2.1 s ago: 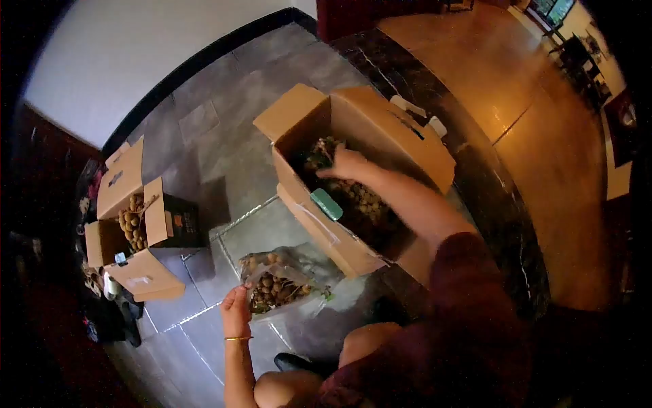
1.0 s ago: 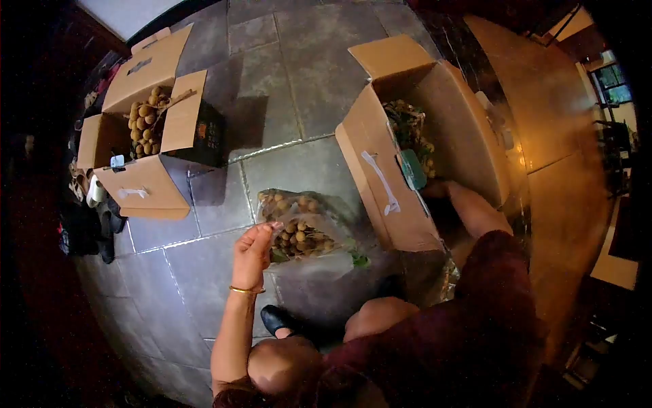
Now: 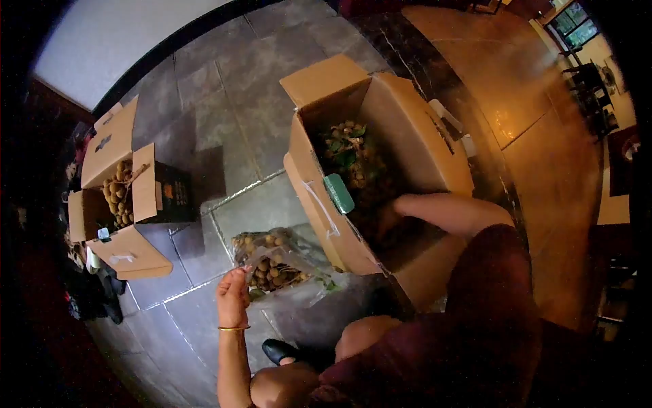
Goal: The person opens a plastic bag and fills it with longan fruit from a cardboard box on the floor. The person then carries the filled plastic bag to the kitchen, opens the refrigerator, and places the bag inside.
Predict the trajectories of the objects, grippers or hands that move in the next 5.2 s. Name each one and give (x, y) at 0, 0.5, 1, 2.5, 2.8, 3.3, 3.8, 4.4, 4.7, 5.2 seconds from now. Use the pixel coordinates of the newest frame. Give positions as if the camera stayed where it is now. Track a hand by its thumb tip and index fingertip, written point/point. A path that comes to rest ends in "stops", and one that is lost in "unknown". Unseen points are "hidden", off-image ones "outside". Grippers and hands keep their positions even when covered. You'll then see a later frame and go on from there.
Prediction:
clear plastic bag: (280, 274) (272, 284) (277, 293) (271, 291) (275, 284) (277, 284) (266, 289) (246, 309) (254, 297) (258, 295)
leafy bunch of longans: (352, 158) (345, 152) (363, 185) (366, 166) (361, 163) (364, 182) (376, 218) (278, 302) (263, 276) (264, 261)
left hand: (238, 269)/(248, 270) (230, 277)/(240, 275) (233, 293)/(243, 290) (234, 282)/(243, 282) (239, 274)/(251, 274) (237, 280)/(248, 282) (227, 277)/(240, 274) (221, 285)/(235, 274) (239, 292)/(228, 275) (243, 305)/(220, 286)
right hand: (379, 242)/(371, 239) (340, 173)/(335, 126) (334, 161)/(336, 136) (356, 133)/(365, 124) (337, 148)/(350, 129) (334, 174)/(330, 156) (426, 159)/(430, 134) (241, 269)/(265, 256) (237, 231)/(262, 226) (261, 211)/(272, 217)

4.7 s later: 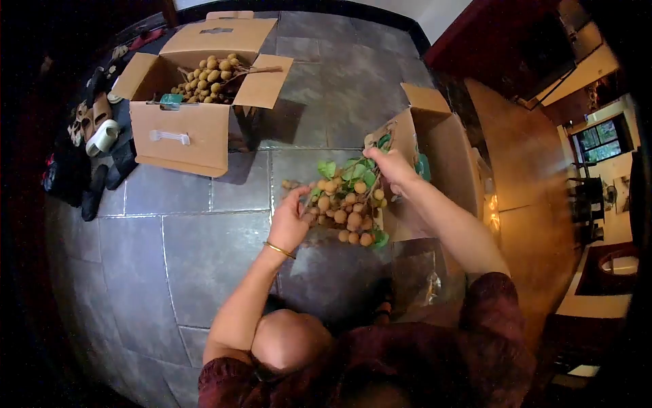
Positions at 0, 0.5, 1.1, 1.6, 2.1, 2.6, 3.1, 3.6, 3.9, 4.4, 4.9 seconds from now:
clear plastic bag: (324, 222) (331, 220) (324, 211) (323, 213) (338, 216) (341, 214) (334, 224) (346, 216) (324, 213) (318, 212) (315, 212)
leafy bunch of longans: (349, 202) (340, 197) (336, 187) (337, 185) (337, 215) (343, 211) (334, 224) (311, 220) (316, 209) stops
left hand: (311, 212)/(307, 194) (306, 228)/(300, 198) (316, 236)/(319, 220) (331, 247)/(332, 245) (323, 250)/(320, 243) (309, 234)/(307, 227) (322, 194)/(322, 187) (331, 185)/(332, 179) (342, 243)/(348, 235) (331, 252)/(334, 248) (331, 246)/(331, 242)
right hand: (365, 151)/(370, 163) (368, 154)/(366, 165) (370, 152)/(368, 154) (374, 157)/(372, 162) (370, 223)/(373, 225) (374, 218)/(371, 210) (346, 232)/(349, 221) (302, 213)/(303, 196) (319, 224)/(320, 187) (315, 199)/(314, 193) (353, 221)/(352, 198)

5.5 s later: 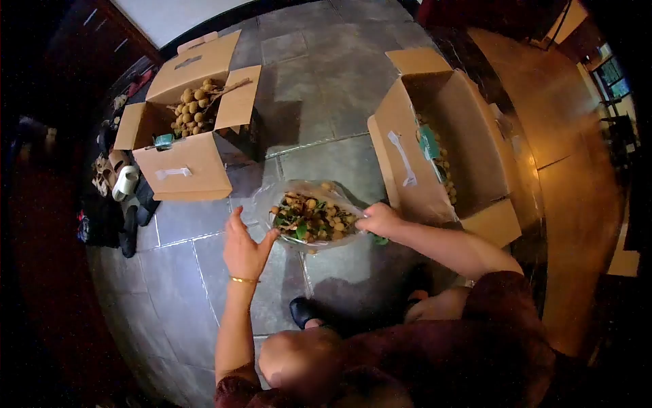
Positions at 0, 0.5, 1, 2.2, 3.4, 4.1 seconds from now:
clear plastic bag: (311, 217) (326, 214) (379, 226) (370, 231) (393, 217) (384, 222)
leafy bunch of longans: (308, 217) (323, 212) (377, 226) (368, 231) (388, 216) hidden
handful of loose longans: hidden hidden hidden hidden (450, 129) (400, 197)
left hand: (271, 230)/(241, 209) (285, 219)/(289, 198) (340, 235)/(346, 201) (332, 231)/(331, 205) (346, 199)/(354, 178) (383, 191)/(394, 179)
right hand: (356, 226)/(362, 227) (366, 210)/(372, 214) (417, 219)/(418, 220) (410, 153)/(408, 147) (447, 122)/(441, 120) (412, 207)/(393, 197)

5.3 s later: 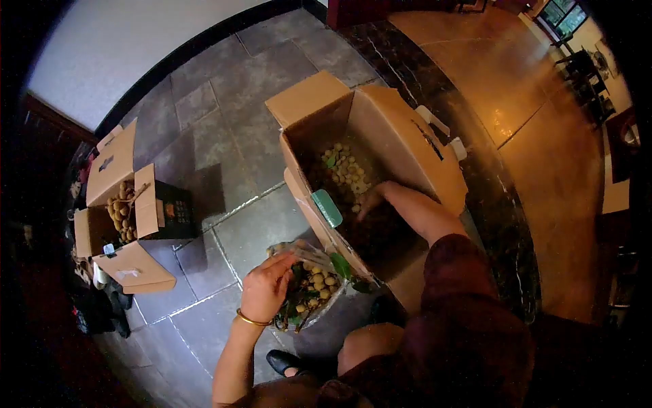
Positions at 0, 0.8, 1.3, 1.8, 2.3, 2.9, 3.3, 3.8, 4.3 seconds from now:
clear plastic bag: (309, 292) (310, 289) (306, 293) (301, 303) (294, 305) (307, 289) stops
handful of loose longans: hidden hidden (380, 229) (350, 274) (299, 287) hidden hidden hidden hidden
right hand: (361, 222)/(368, 220) (361, 239)/(368, 241) (366, 243)/(367, 243) (320, 274)/(322, 275) (300, 293)/(295, 288) (338, 171)/(352, 166) (330, 182)/(334, 177) (334, 204)/(334, 203) (344, 219)/(335, 222)

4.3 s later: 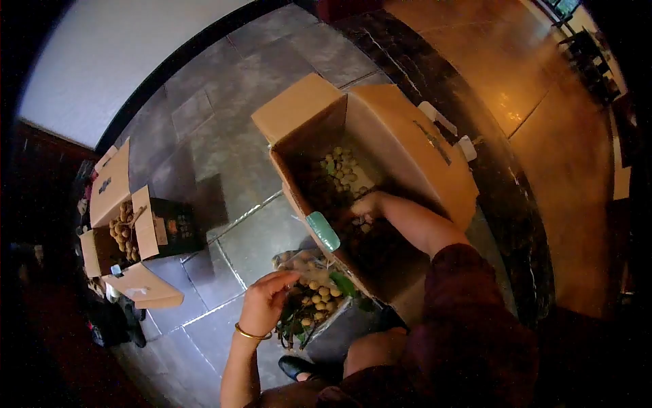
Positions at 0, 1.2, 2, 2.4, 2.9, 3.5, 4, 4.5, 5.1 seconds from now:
clear plastic bag: (311, 305) (296, 321) (307, 318) (313, 307) (312, 300) (306, 305) (306, 308) (308, 314) (289, 336)
handful of loose longans: (363, 218) (328, 298) hidden hidden hidden hidden hidden hidden hidden
left hand: (278, 293)/(297, 274) (280, 291)/(295, 277) (287, 298)/(299, 290) (295, 294)/(302, 285) (294, 292)/(302, 279) (285, 292)/(293, 280) (283, 293)/(292, 281) (283, 295)/(292, 282) (280, 298)/(292, 285)
right hand: (349, 225)/(340, 228) (318, 309)/(316, 290) (342, 174)/(342, 177) (315, 170)/(318, 156) (315, 187)/(315, 173) (327, 204)/(325, 207) (326, 212)/(319, 206) (329, 221)/(329, 215) (295, 323)/(293, 315)

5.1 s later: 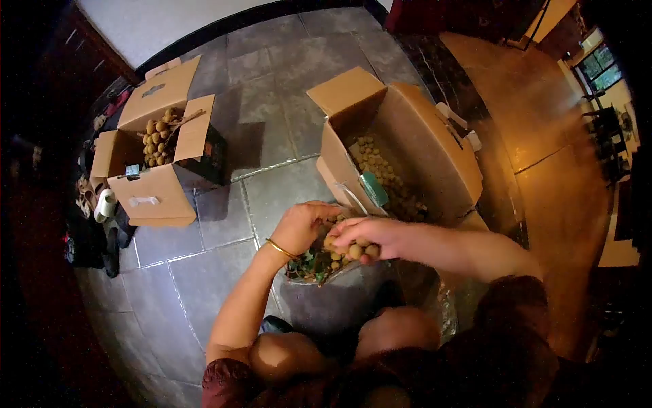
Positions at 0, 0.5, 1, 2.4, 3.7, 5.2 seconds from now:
clear plastic bag: (322, 258) (332, 249) (332, 241) stops
open cardboard box with green tab: (397, 163) (397, 163) (397, 163) (398, 166) (401, 170) (408, 155)
left hand: (320, 222)/(337, 211) (321, 224)/(338, 216) (383, 239)/(398, 214) (401, 255)/(413, 241) (345, 229)/(341, 223) (406, 251)/(417, 239)
right hand: (336, 242)/(329, 240) (411, 167)/(407, 171) (379, 192)/(385, 186) (382, 218)/(385, 225) (409, 175)/(402, 177) (388, 217)/(390, 219)

